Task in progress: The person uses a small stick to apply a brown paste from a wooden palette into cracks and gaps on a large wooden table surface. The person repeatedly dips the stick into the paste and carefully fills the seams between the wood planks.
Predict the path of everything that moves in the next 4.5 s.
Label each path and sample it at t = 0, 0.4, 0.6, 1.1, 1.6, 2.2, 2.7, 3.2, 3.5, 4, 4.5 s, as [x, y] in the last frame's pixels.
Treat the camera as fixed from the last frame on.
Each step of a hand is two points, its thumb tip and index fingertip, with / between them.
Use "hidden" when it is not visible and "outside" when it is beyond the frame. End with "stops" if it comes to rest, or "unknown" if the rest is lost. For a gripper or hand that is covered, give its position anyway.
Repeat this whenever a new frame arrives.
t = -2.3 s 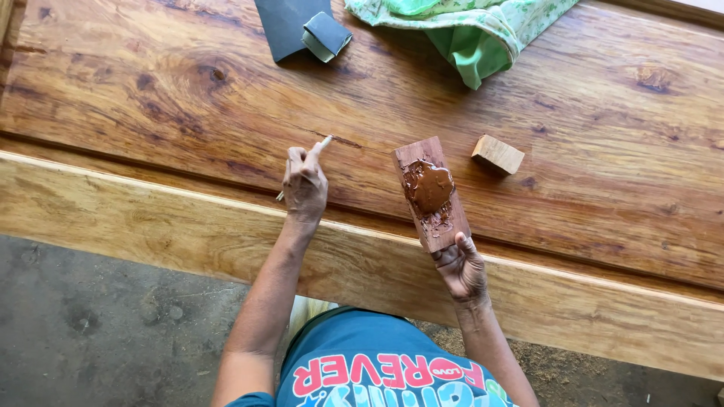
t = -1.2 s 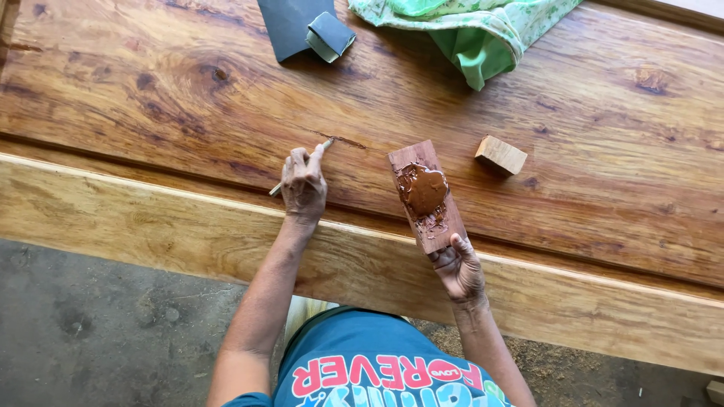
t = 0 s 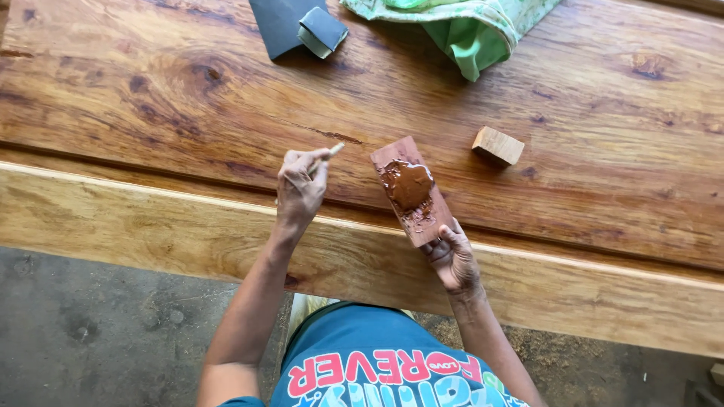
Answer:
thin wooden applicator stick: [315, 165] [330, 189] [334, 192] [342, 211] [305, 150] [301, 158] [302, 156] [299, 156] [298, 157] [290, 154] [278, 130]
left hand: [323, 164]/[330, 155] [351, 185]/[359, 177] [355, 189]/[360, 185] [352, 207]/[359, 200] [309, 150]/[313, 141] [314, 151]/[319, 139] [317, 148]/[324, 140] [315, 147]/[321, 139] [314, 148]/[320, 140] [308, 144]/[315, 140] [298, 130]/[307, 130]

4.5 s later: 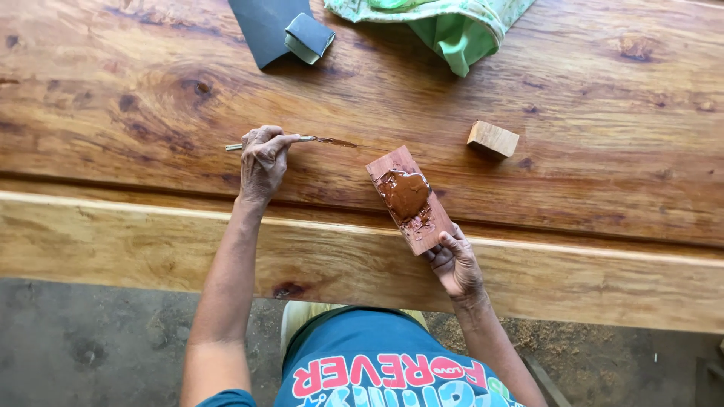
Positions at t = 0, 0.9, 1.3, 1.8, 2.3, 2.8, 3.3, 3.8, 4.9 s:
thin wooden applicator stick: [271, 142] [280, 133] [275, 131] [280, 131] [276, 131] [298, 146] [303, 153] [300, 152] [296, 153]
wooden palette with brown paste: [409, 200] [398, 213] [401, 217] stops
left hand: [291, 141]/[300, 139] [293, 135]/[306, 137] [290, 134]/[302, 136] [295, 133]/[308, 137] [290, 134]/[302, 136] [313, 140]/[322, 138] [319, 151]/[331, 149] [316, 149]/[327, 147] [311, 148]/[321, 143]
right hand: [444, 235]/[444, 222] [413, 256]/[421, 240] [417, 260]/[425, 243] [417, 255]/[423, 238] [418, 258]/[426, 240] [419, 262]/[425, 246] stops

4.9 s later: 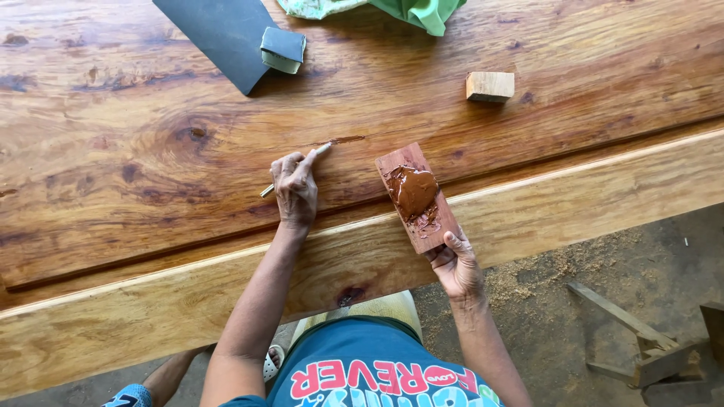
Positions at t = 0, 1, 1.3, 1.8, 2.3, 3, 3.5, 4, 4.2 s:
thin wooden applicator stick: [297, 168] [308, 176] [304, 166] [307, 168] [305, 165] [313, 164] stops
wooden palette with brown paste: [417, 198] [422, 186] [428, 182] stops
left hand: [311, 158]/[319, 150] [320, 163]/[330, 155] [313, 152]/[321, 143] [317, 155]/[325, 146] [317, 152]/[326, 144] [326, 151]/[336, 145] stops
right hand: [447, 234]/[447, 218] [460, 216]/[457, 203] [468, 209]/[463, 195] [470, 205]/[463, 191] stops

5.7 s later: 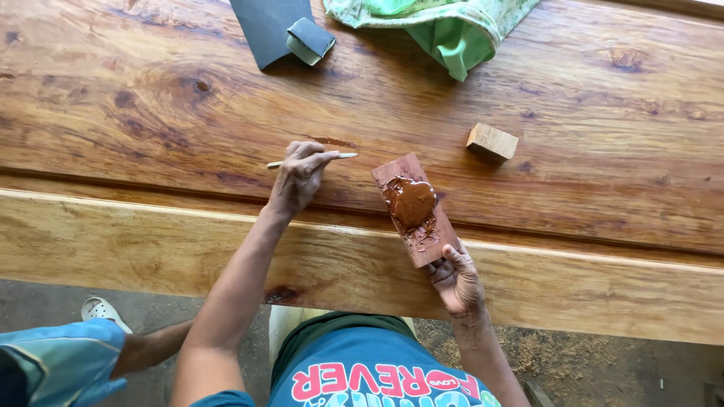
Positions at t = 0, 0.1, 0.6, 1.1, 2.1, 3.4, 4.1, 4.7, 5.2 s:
thin wooden applicator stick: [312, 159] [301, 173] [300, 222] [308, 206] [312, 210] [223, 156] [242, 138] [261, 130] [264, 130]
wooden palette with brown paste: [415, 209] [415, 213] [394, 207] [391, 206] [384, 208] [411, 208] [408, 209] [405, 216] [405, 216]
left hand: [329, 155]/[339, 154] [315, 166]/[324, 163] [316, 214]/[327, 204] [334, 199]/[341, 195] [339, 211]/[339, 210] [240, 142]/[242, 135] [270, 136]/[272, 131] [285, 138]/[289, 135] [291, 137]/[293, 135]
right hand: [448, 251]/[447, 234] [446, 252]/[445, 234] [433, 239]/[431, 225] [430, 237]/[428, 225] [425, 236]/[422, 223] [447, 241]/[438, 223] [443, 244]/[435, 221] [432, 256]/[433, 238] [431, 258]/[433, 240]

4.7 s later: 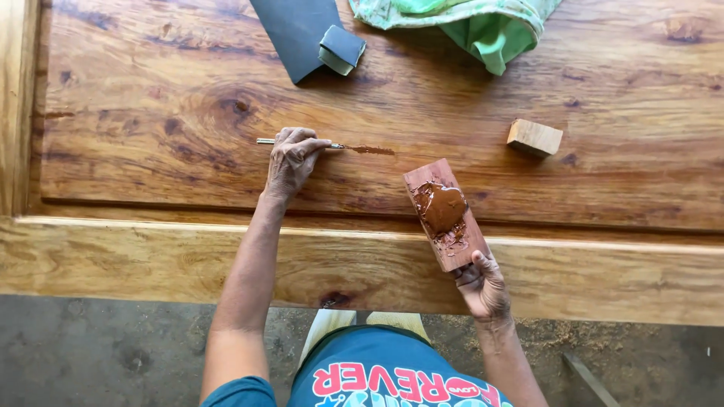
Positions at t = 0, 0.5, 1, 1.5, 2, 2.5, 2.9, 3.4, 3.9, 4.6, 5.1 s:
thin wooden applicator stick: [301, 144] [304, 143] [301, 143] [295, 141] [302, 140] [293, 140] [286, 140] [290, 140] [292, 140] [279, 140] [307, 169]
wooden palette with brown paste: [446, 215] [446, 216] [446, 214] [446, 213] [448, 213] [448, 212] [447, 212] [447, 212] [442, 211] [431, 209] [413, 201]
left hand: [324, 148]/[328, 145] [330, 147]/[332, 145] [327, 147]/[329, 145] [320, 145]/[323, 144] [327, 144]/[330, 143] [317, 143]/[322, 144] [311, 144]/[316, 142] [316, 143]/[319, 141] [318, 143]/[321, 142] [305, 142]/[308, 141] [330, 170]/[336, 165]
right hand: [476, 255]/[476, 236] [476, 257]/[476, 238] [476, 256]/[477, 236] [477, 256]/[478, 237] [477, 254]/[479, 234] [477, 254]/[480, 235] [477, 254]/[479, 236] [476, 254]/[479, 234] [471, 253]/[473, 234] [463, 251]/[462, 233] [446, 241]/[446, 227]

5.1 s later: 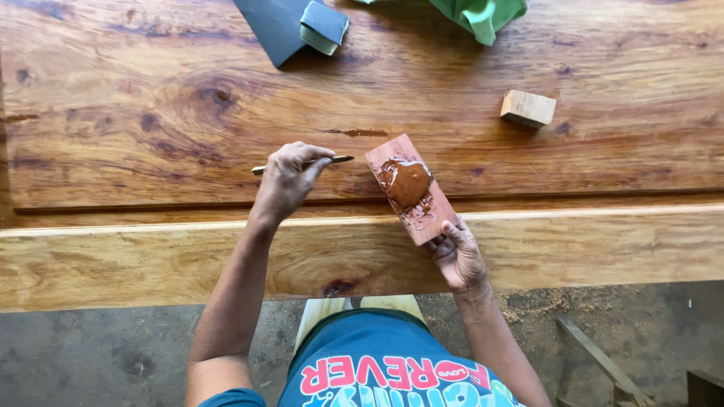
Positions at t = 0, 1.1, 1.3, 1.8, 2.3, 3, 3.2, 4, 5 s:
thin wooden applicator stick: [303, 164] [322, 191] [300, 175] [267, 132] [274, 129] [271, 126] [267, 126] [329, 159] [295, 166]
wooden palette with brown paste: [412, 189] [397, 193] [400, 195] [411, 199] [410, 198] [411, 199] [411, 198] [400, 197] [395, 198]
left hand: [327, 164]/[333, 158] [341, 195]/[346, 193] [320, 177]/[326, 170] [294, 130]/[298, 125] [303, 131]/[306, 127] [301, 129]/[303, 126] [297, 129]/[299, 126] [360, 165]/[358, 163] [307, 167]/[313, 162]
right hand: [447, 227]/[447, 213] [434, 227]/[433, 214] [439, 228]/[438, 214] [444, 234]/[444, 219] [446, 235]/[445, 219] [446, 235]/[445, 219] [448, 236]/[446, 220] [439, 230]/[438, 217] [434, 229]/[432, 216]

